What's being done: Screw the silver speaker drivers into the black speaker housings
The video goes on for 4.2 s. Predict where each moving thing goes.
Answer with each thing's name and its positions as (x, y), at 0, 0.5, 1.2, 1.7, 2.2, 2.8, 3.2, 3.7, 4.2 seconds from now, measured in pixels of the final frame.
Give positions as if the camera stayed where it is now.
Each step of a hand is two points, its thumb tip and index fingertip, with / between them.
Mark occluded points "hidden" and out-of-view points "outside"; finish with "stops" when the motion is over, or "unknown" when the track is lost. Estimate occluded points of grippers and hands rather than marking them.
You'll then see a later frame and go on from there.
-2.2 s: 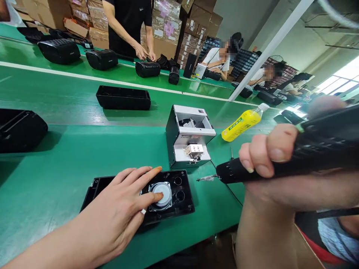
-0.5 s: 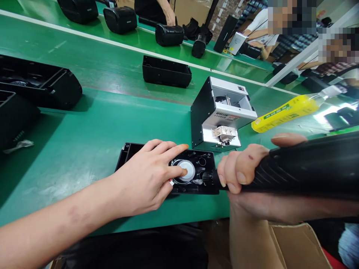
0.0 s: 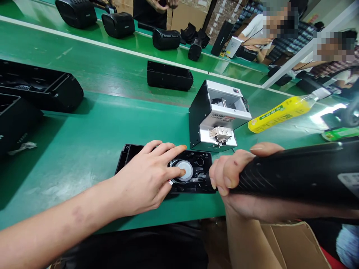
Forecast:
black electric screwdriver: (292, 174) outside outside (323, 113) (261, 156) (229, 152) (228, 156) (229, 159) (216, 187)
left hand: (168, 178)/(183, 176) (162, 163)/(180, 172) (155, 187)/(178, 168) (159, 189)/(180, 171) (165, 194)/(180, 173) stops

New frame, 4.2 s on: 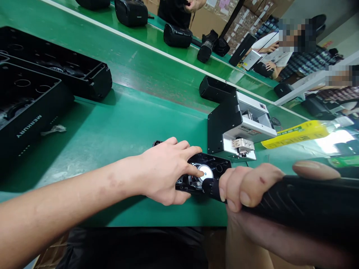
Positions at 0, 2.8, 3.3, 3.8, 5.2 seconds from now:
black electric screwdriver: (294, 203) hidden outside (354, 163) hidden
black speaker housing with two drivers: (192, 172) (190, 170) (187, 171) stops
left hand: (186, 196)/(201, 176) (174, 185)/(187, 172) (177, 191)/(186, 172) (177, 190)/(187, 172) (177, 192)/(187, 175)

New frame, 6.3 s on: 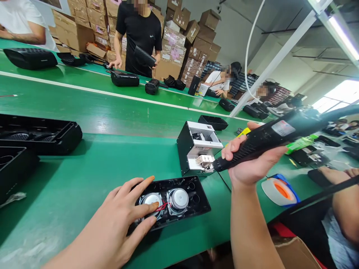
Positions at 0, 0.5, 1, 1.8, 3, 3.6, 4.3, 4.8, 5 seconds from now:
black electric screwdriver: (261, 139) (232, 158) (167, 201) (157, 188) (163, 188) (155, 189) (148, 194) (153, 192) (160, 191)
black speaker housing with two drivers: (165, 202) (165, 205) (161, 207) (158, 212) stops
left hand: (148, 220)/(160, 207) (151, 202)/(158, 203) (151, 205)/(159, 202) (157, 205)/(163, 205) (156, 204)/(160, 205) (153, 204)/(161, 205) (154, 203)/(163, 203) stops

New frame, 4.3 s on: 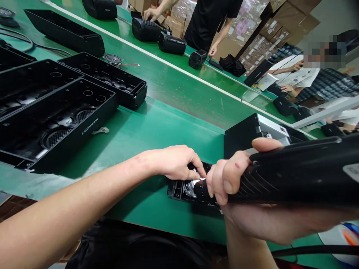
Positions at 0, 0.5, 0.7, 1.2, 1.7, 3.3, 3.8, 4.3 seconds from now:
black electric screwdriver: (283, 176) (279, 176) (277, 178) (280, 176) (281, 177) hidden (263, 180) (263, 187)

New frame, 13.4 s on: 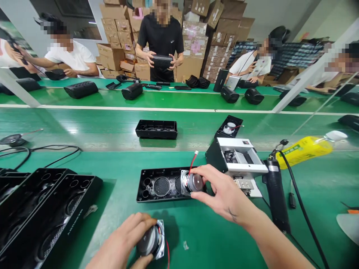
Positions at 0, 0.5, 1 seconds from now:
silver speaker driver: (151, 239) (162, 183) (164, 185)
silver speaker driver: (192, 182) (182, 182) (182, 183)
left hand: (144, 242)/(158, 220) (155, 187)/(166, 177) (157, 190)/(166, 179)
right hand: (195, 194)/(189, 177) (184, 189)/(182, 178) (183, 191)/(182, 179)

